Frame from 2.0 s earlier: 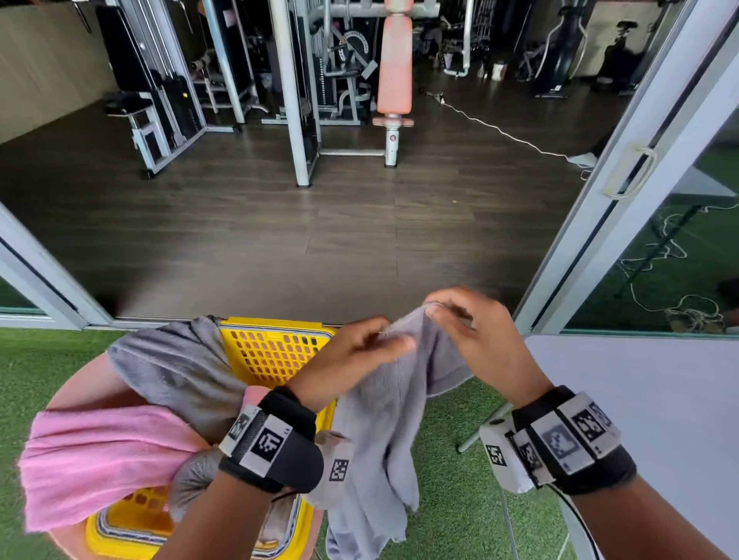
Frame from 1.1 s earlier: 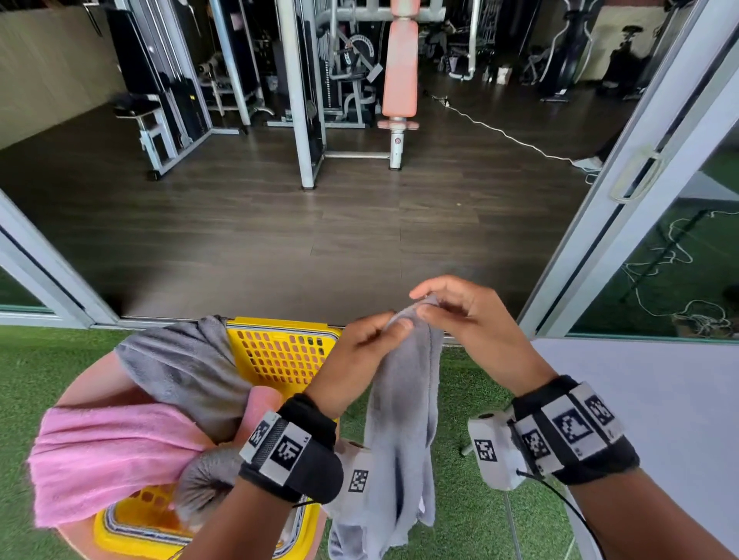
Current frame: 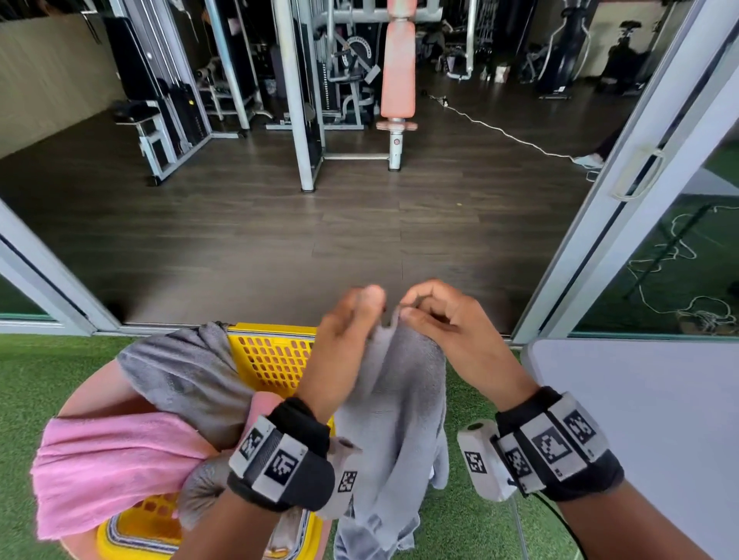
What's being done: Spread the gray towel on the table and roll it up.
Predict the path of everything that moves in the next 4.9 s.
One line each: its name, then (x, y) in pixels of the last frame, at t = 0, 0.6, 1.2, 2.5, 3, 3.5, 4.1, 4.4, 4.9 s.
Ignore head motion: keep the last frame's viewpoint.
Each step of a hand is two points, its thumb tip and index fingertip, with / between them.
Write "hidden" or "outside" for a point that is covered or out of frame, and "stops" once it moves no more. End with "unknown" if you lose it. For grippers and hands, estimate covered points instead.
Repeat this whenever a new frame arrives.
gray towel: (395, 427) (402, 431) (398, 432) (637, 517) (546, 487) (506, 423) (680, 469) (738, 465) (726, 466)
left hand: (385, 293)/(379, 323) (424, 330)/(397, 348) (399, 322)/(376, 344) (598, 436)/(591, 447) (511, 419)/(500, 418) (468, 445)/(451, 429) outside outside outside
right hand: (402, 312)/(400, 311) (415, 309)/(417, 310) (410, 329)/(406, 329) (604, 429)/(587, 425) (561, 384)/(547, 376) (525, 291)/(512, 288) outside outside outside

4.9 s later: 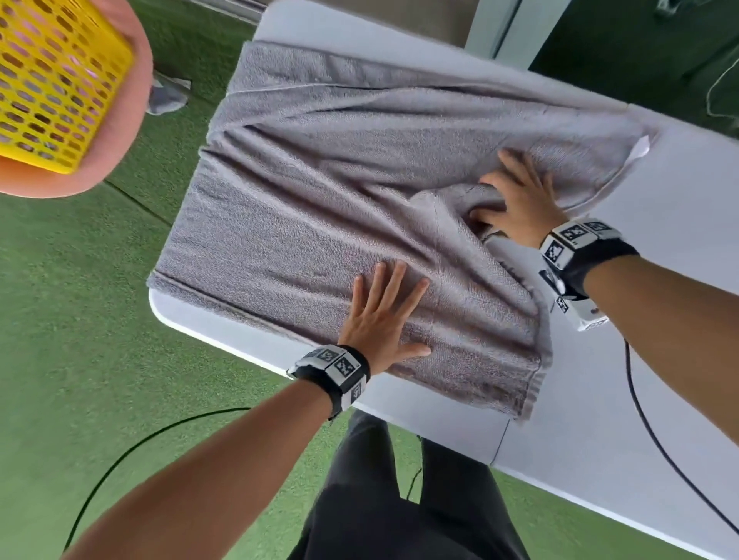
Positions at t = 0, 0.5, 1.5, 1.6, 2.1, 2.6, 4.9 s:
gray towel: (369, 208) (396, 215) (619, 291) (622, 297) (610, 299) (600, 327) (442, 263)
left hand: (428, 348)/(421, 277) (524, 374)/(501, 306) outside (728, 481)/(731, 467) (588, 469)/(593, 475) (563, 521)/(569, 514) unknown
right hand: (475, 216)/(480, 188) (569, 232)/(567, 223) outside outside outside outside unknown

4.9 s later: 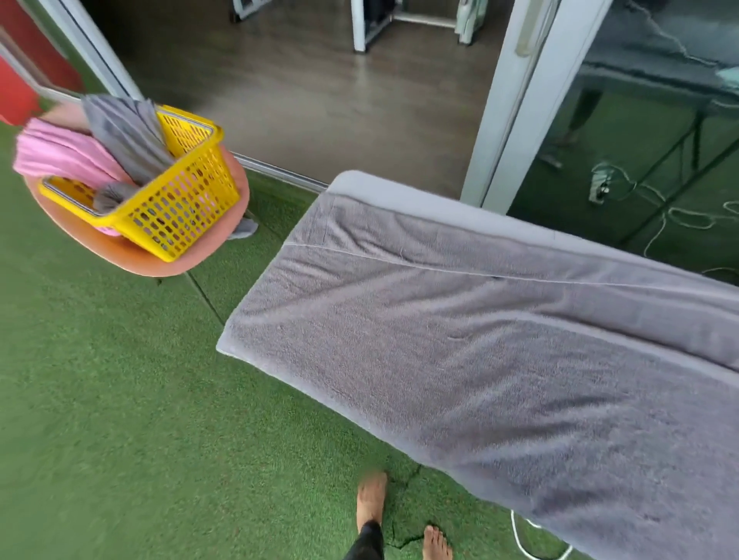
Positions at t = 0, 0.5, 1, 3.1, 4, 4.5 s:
gray towel: (514, 352) (514, 352) (514, 352) (514, 352) (457, 317) (453, 256)

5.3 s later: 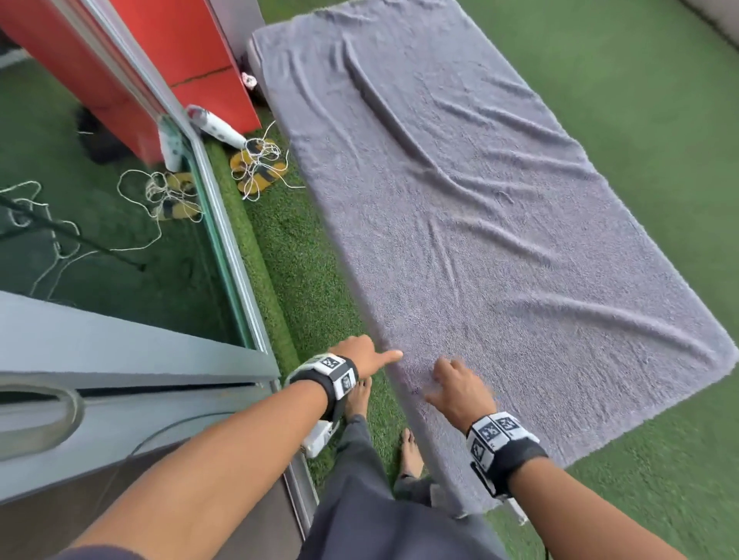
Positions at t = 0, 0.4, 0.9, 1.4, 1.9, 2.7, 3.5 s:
gray towel: (462, 225) (478, 231) (491, 236) stops
left hand: (401, 353)/(364, 363) (383, 365)/(380, 379) unknown
right hand: (421, 389)/(435, 378) (436, 392)/(435, 394) unknown

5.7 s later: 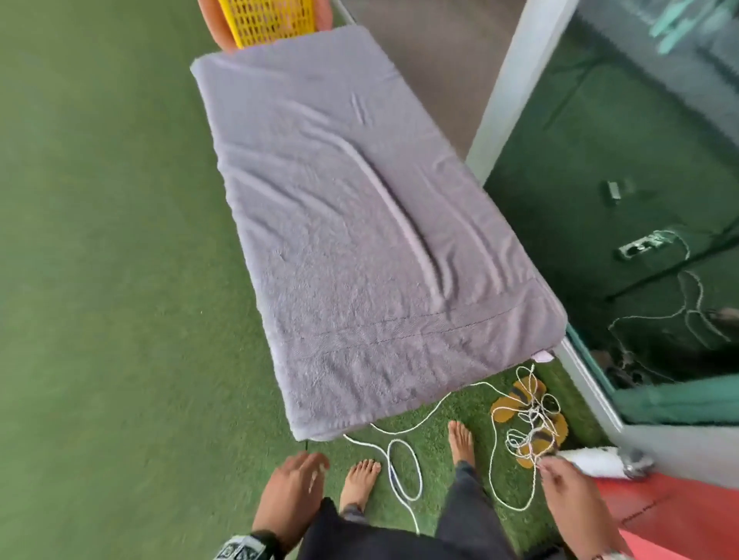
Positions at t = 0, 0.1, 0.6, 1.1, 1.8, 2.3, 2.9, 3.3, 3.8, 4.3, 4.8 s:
gray towel: (364, 219) (364, 219) (361, 240) (379, 238) (350, 218) (354, 217) (362, 240) stops

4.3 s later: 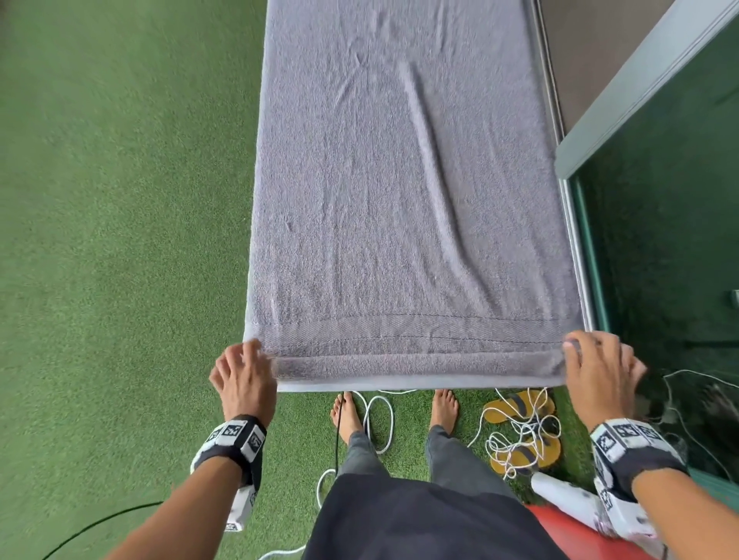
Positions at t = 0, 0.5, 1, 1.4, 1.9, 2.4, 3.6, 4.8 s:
gray towel: (410, 196) (410, 189) (404, 170) (405, 168) (403, 166) (403, 157) (405, 171) (405, 181)
left hand: (262, 364)/(260, 352) (281, 366)/(284, 360) (278, 381)/(294, 354) (279, 358)/(288, 351) (281, 361)/(289, 343) (284, 327)/(289, 329) (295, 343)/(302, 349) (300, 381)/(301, 352)
right hand: (569, 346)/(569, 346) (562, 369)/(552, 354) (543, 376)/(537, 358) (553, 354)/(541, 337) (526, 344)/(530, 348) (544, 318)/(532, 317) (525, 348)/(523, 348) (525, 378)/(521, 345)

